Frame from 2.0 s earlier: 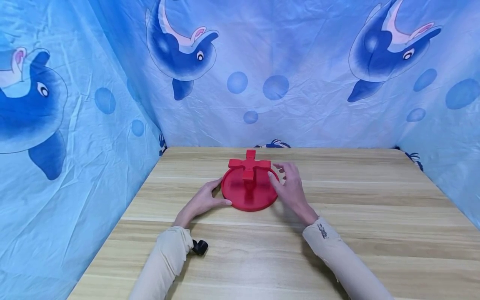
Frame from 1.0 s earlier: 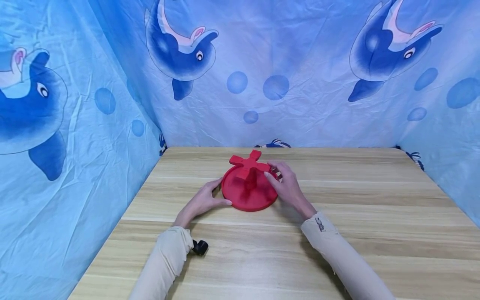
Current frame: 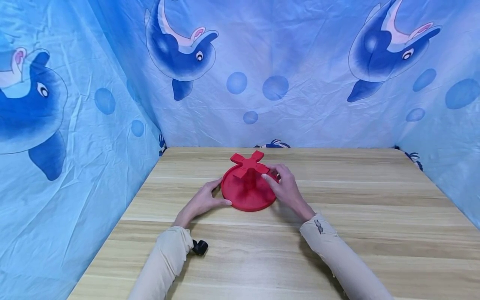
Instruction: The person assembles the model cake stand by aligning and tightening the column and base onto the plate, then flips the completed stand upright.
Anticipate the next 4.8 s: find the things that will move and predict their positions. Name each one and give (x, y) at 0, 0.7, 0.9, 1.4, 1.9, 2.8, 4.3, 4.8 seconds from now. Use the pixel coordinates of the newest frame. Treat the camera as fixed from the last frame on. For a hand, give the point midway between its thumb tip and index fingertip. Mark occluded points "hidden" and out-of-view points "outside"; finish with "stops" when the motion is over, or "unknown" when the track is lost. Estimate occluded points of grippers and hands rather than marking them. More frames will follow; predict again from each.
red round cake stand plate: (250, 190) (250, 190) (250, 190) (250, 189) (251, 190) (259, 168) (267, 176) (267, 176)
red cross-shaped base with column: (250, 164) (249, 164) (250, 164) (250, 164) (250, 164) (259, 142) hidden hidden
right hand: (261, 173) (260, 173) (267, 172) (272, 190) (270, 188) (282, 166) (290, 163) (290, 165)

